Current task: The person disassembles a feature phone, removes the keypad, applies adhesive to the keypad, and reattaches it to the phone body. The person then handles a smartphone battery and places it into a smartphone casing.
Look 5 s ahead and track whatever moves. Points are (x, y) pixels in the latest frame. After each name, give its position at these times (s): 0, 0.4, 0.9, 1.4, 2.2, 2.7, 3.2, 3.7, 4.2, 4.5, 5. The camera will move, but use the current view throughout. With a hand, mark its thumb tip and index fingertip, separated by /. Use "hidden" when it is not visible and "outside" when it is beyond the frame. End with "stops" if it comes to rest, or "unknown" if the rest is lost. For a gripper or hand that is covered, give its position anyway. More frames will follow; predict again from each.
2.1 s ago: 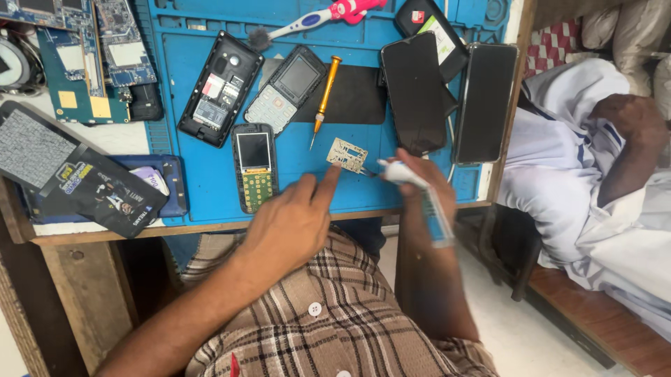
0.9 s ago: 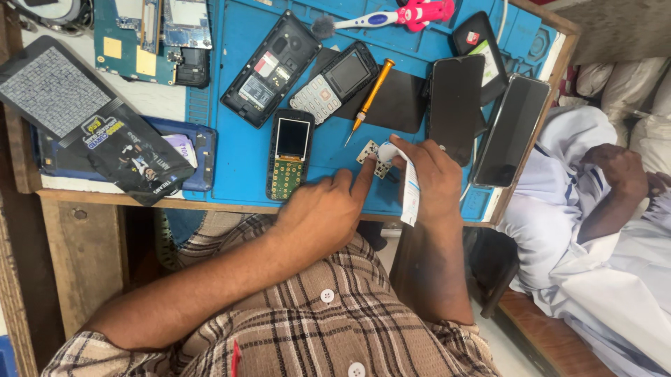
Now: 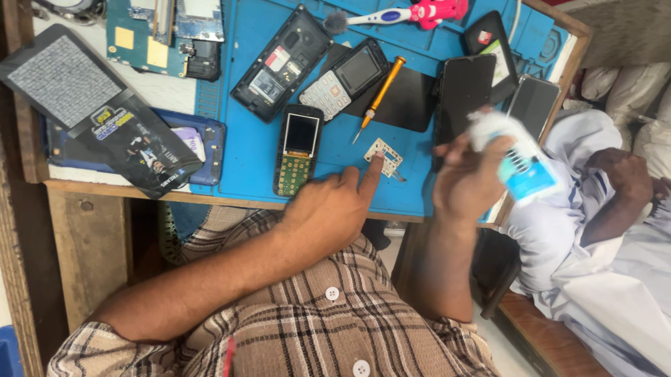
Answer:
white and blue T-7000 glue tube: (514, 157) (506, 190) (431, 195) (427, 195) (431, 203) (421, 201) (421, 201) (493, 214) (420, 196) (410, 199) (429, 196)
left hand: (351, 206)/(370, 154) (353, 208)/(372, 153) (355, 206)/(372, 151) (354, 203)/(371, 151) (353, 202)/(369, 151) (353, 202)/(369, 150) (352, 200)/(370, 149) (348, 197)/(368, 146) (354, 194)/(371, 148) stops
right hand: (509, 140)/(486, 113) (495, 162)/(490, 143) (419, 170)/(424, 156) (411, 170)/(421, 152) (416, 180)/(422, 166) (405, 177)/(411, 162) (406, 175)/(413, 160) (479, 192)/(469, 168) (403, 173)/(408, 156) (397, 176)/(402, 157) (409, 174)/(414, 157)

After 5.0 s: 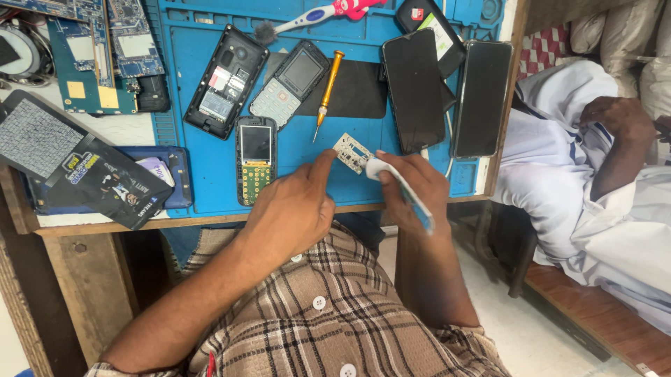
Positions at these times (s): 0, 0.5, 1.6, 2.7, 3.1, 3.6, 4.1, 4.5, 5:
white and blue T-7000 glue tube: (403, 185) (495, 181) (425, 180) (353, 183) (410, 147) (429, 132) (437, 133) stops
white keypad membrane: (352, 153) (341, 154) (339, 158) (330, 156) (339, 156) (350, 165) stops
small black glue cap: hidden hidden (286, 195) hidden hidden (284, 185) (302, 143) (339, 140) (337, 144)
left hand: (322, 195)/(327, 150) (315, 190)/(319, 154) (311, 200)/(303, 188) (311, 213)/(317, 169) (311, 208)/(316, 168) (315, 194)/(311, 190) (317, 155)/(316, 136) (340, 154)/(345, 135) (346, 156)/(346, 133)
right hand: (380, 168)/(380, 151) (488, 170)/(459, 154) (387, 167)/(387, 145) (342, 163)/(329, 145) (370, 133)/(369, 114) (410, 123)/(392, 107) (411, 138)/(396, 103) (413, 154)/(399, 122) (401, 151)/(383, 122)

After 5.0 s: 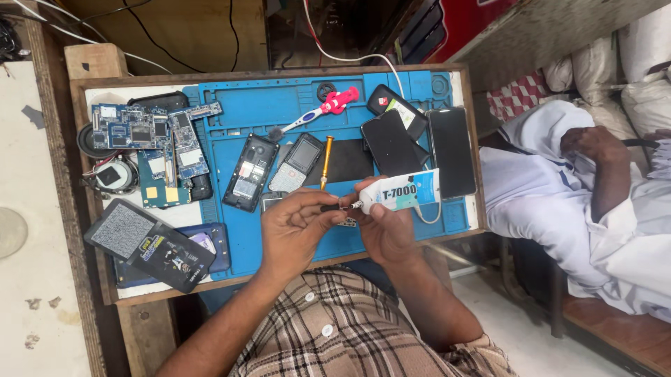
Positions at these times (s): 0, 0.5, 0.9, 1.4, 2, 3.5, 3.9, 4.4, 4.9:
white and blue T-7000 glue tube: (401, 192) (401, 195) (399, 194) (417, 207) (394, 216) (419, 168) stops
white keypad membrane: (349, 221) (349, 221) (349, 221) hidden hidden (336, 224) (335, 230) (339, 235) (319, 232)
black feature phone with exposed keypad board: (273, 203) (273, 203) (273, 203) (273, 203) (273, 203) (269, 231) (264, 233) stops
small black glue cap: (330, 207) (333, 210) (332, 210) (350, 215) (340, 212) (416, 215) stops
left hand: (337, 215)/(334, 199) (338, 218)/(336, 202) (338, 217)/(336, 202) (345, 226)/(343, 213) (329, 224)/(331, 215) (268, 253)/(254, 226) (275, 253)/(264, 226) (250, 257)/(230, 221) (321, 263)/(316, 247)
right hand: (378, 206)/(363, 186) (377, 208)/(364, 188) (376, 208)/(364, 189) (375, 223)/(370, 195) (352, 224)/(348, 197) (342, 243)/(349, 216) (337, 243)/(339, 219) (351, 238)/(350, 228) (330, 236)/(325, 235)

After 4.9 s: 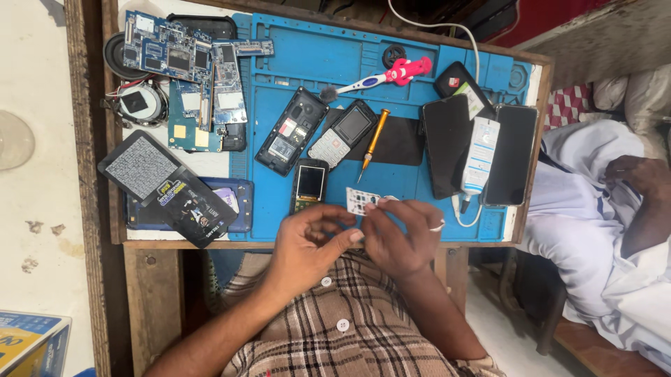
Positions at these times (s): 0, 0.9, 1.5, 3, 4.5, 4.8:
white keypad membrane: (364, 202) (358, 215) (405, 199) (374, 208) (369, 207) (368, 208)
black feature phone with exposed keypad board: (308, 190) (308, 190) (305, 207) (371, 184) stops
left hand: (358, 235)/(354, 216) (346, 224)/(342, 221) (319, 236)/(280, 181) (354, 208)/(349, 159) stops
right hand: (372, 208)/(370, 207) (373, 217)/(374, 200) (414, 198)/(417, 195) (385, 203)/(384, 207) (378, 205)/(380, 207) (376, 207)/(378, 209)

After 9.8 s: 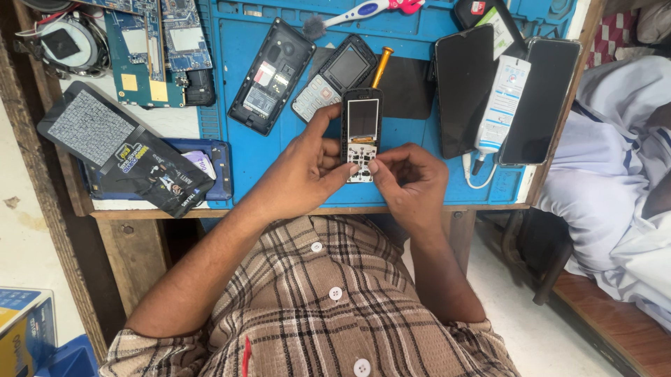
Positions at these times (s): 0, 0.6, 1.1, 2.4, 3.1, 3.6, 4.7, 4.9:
black feature phone with exposed keypad board: (362, 135) (359, 132) (359, 133) (349, 130) (349, 133) stops
left hand: (354, 169)/(345, 107) (353, 165)/(343, 103) (352, 166)/(345, 109) (362, 145)/(347, 108) (359, 148)/(346, 112) (362, 152)/(345, 118) (363, 156)/(347, 121) (366, 157)/(348, 123)
right hand: (373, 161)/(378, 163) (367, 186)/(382, 171) (363, 182)/(379, 169) (375, 166)/(385, 147) (377, 165)/(385, 152) stops

